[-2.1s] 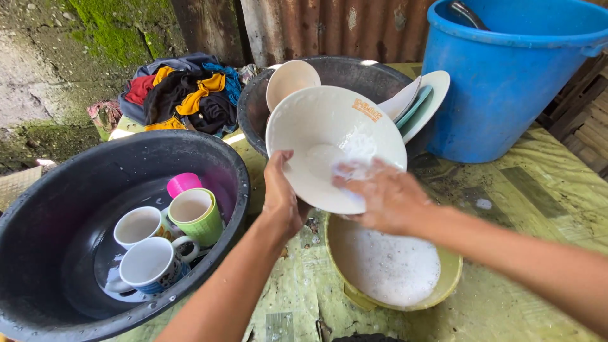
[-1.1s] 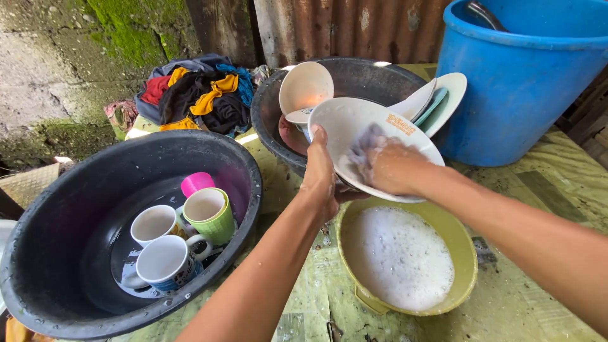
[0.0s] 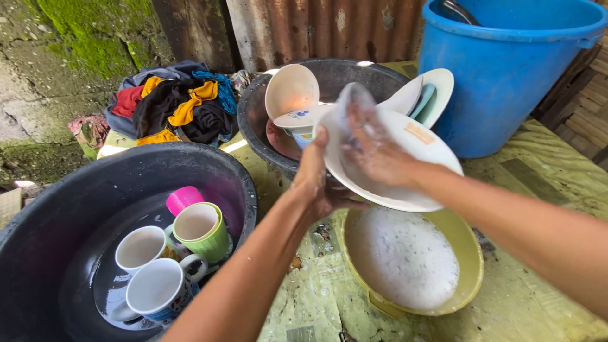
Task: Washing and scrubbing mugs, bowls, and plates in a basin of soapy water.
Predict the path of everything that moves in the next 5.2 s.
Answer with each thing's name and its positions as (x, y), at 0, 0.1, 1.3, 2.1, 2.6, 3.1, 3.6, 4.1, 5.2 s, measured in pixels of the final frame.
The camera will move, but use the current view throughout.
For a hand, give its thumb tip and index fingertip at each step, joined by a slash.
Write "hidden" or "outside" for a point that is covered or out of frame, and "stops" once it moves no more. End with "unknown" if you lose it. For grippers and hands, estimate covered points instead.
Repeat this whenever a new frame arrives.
large white bowl with maroon outside: (388, 158) (391, 157) (370, 145) (373, 155) (391, 184) (370, 160) (382, 155) (393, 151) (392, 161)
soapy grey dishcloth: (353, 114) (330, 118) (342, 172) (391, 113) (330, 127) (333, 164) (377, 151) (349, 153) (338, 180)
left hand: (319, 129)/(351, 153) (317, 132)/(350, 156) (304, 120)/(331, 117) (314, 123)/(338, 136) (341, 160)/(356, 163) (305, 131)/(332, 134) (319, 122)/(344, 123) (322, 146)/(346, 144) (321, 133)/(345, 130)
right hand: (344, 151)/(347, 110) (338, 152)/(337, 123) (349, 177)/(343, 159) (383, 132)/(389, 92) (326, 107)/(331, 114) (334, 182)/(339, 132) (367, 157)/(367, 146) (345, 165)/(343, 140) (346, 179)/(349, 134)

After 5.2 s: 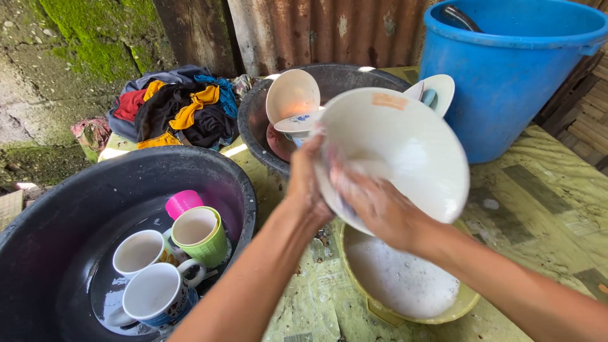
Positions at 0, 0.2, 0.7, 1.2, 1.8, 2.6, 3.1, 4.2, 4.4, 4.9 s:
large white bowl with maroon outside: (390, 161) (374, 151) (442, 143) (329, 165) (73, 206) (149, 212) (126, 220) stops
soapy grey dishcloth: (337, 181) (422, 168) (409, 201) (397, 229) (399, 243) (390, 237) (391, 209) (381, 230) (392, 219) (436, 174)
small white patterned bowl: (299, 139) (299, 139) (299, 139) (299, 139) (299, 139) (299, 139) (299, 139) (326, 115) (325, 127) (343, 120)
shallow white dish with blue flowers: (300, 122) (300, 122) (300, 122) (300, 122) (300, 122) (300, 122) (300, 122) (325, 83) (321, 103) (321, 103)
left hand: (321, 134)/(345, 132) (321, 118)/(328, 111) (382, 162)/(398, 90) (306, 208)/(301, 192) (65, 210)/(81, 205) (123, 215)/(136, 221) (222, 119)/(231, 109) (329, 126)/(326, 126) (330, 119)/(328, 121) (321, 86)/(326, 109)
right hand: (346, 180)/(348, 136) (399, 200)/(382, 169) (414, 175)/(389, 169) (407, 167)/(379, 172) (397, 269)/(397, 230) (391, 244)/(380, 227) (392, 227)/(397, 203) (397, 265)/(373, 239) (397, 265)/(376, 228) (436, 138)/(416, 143)

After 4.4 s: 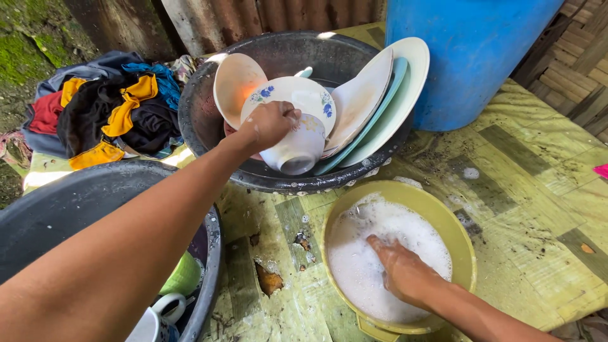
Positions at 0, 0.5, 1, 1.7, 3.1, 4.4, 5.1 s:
soapy grey dishcloth: (384, 225) (440, 188) (398, 146) (410, 131) (353, 169) (433, 173) (415, 195)
small white patterned bowl: (294, 145) (312, 138) (394, 190) (413, 216) (402, 243) (406, 217) (364, 192)
left hand: (298, 113)/(295, 114) (280, 79)/(292, 105) (352, 128)/(356, 151) (369, 133)/(368, 173) (342, 162)/(361, 184) (341, 157)/(347, 179) (317, 159)/(333, 168)
right hand: (393, 274)/(366, 232) (438, 144)/(412, 149) (394, 127)/(385, 133) (404, 117)/(398, 134) (353, 164)/(347, 165) (424, 152)/(404, 154) (413, 186)/(421, 157)

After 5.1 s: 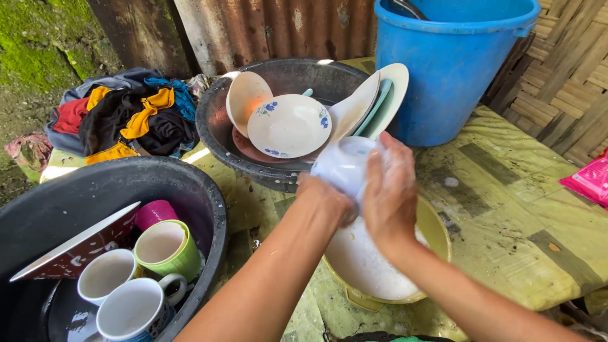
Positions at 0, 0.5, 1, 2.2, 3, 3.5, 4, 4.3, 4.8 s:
soapy grey dishcloth: (380, 161) (397, 141) (399, 254) (360, 165) (377, 153) (353, 168) (361, 162) (353, 181) (371, 170)
small white patterned bowl: (347, 171) (379, 187) (332, 195) (333, 186) (344, 184) (331, 183) (334, 188) (326, 188) (335, 190)
left hand: (310, 144)/(324, 155) (347, 132)/(360, 151) (289, 173)/(310, 174) (305, 162)/(323, 163) (299, 149)/(318, 153) (289, 151)/(307, 156) (296, 147)/(307, 156) (286, 152)/(304, 157) (293, 162)/(313, 163)
right hand: (376, 152)/(385, 135) (367, 122)/(367, 136) (374, 239)/(381, 214) (385, 172)/(350, 163) (397, 163)/(366, 163) (344, 169)/(347, 155) (361, 174)/(355, 166) (356, 187)/(346, 176) (371, 174)/(354, 171)

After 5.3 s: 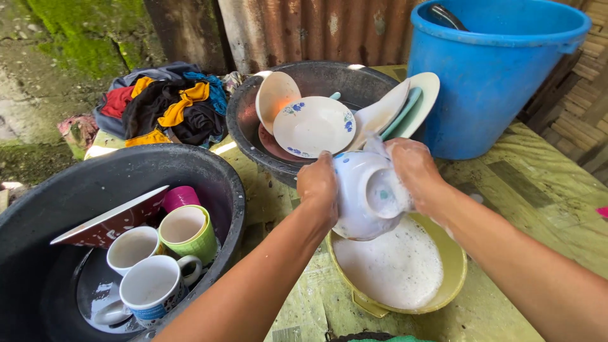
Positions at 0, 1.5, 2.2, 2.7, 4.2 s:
soapy grey dishcloth: (380, 150) (421, 186) (349, 190) (358, 182) (386, 191)
small white patterned bowl: (369, 195) (357, 195) (364, 162) (372, 152) (386, 164)
left hand: (323, 154)/(328, 165) (317, 168)/(341, 180) (318, 143)/(320, 149) (340, 125)/(345, 125) (366, 132)/(351, 156)
right hand: (392, 147)/(379, 146) (403, 171)/(392, 164) (344, 199)/(350, 183) (343, 192)/(360, 193) (406, 211)/(383, 199)

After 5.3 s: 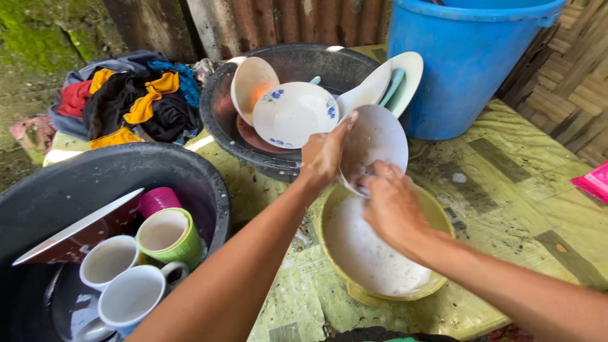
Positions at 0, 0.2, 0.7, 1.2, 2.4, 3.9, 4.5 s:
soapy grey dishcloth: (369, 177) (352, 181) (377, 175) (370, 179) (365, 183) hidden (355, 206)
small white patterned bowl: (371, 150) (377, 151) (371, 150) (372, 149) (369, 151) (372, 168) (361, 180)
left hand: (354, 116)/(341, 148) (360, 116)/(347, 155) (343, 132)/(330, 146) (346, 128)/(342, 145) (346, 137)/(354, 152) (340, 132)/(354, 139) (340, 145)/(345, 152)
right hand: (378, 203)/(366, 190) (342, 189)/(346, 179) (396, 189)/(374, 181) (378, 204)/(364, 184) (388, 198)/(369, 189) (358, 160)/(351, 145) (368, 214)/(358, 222)

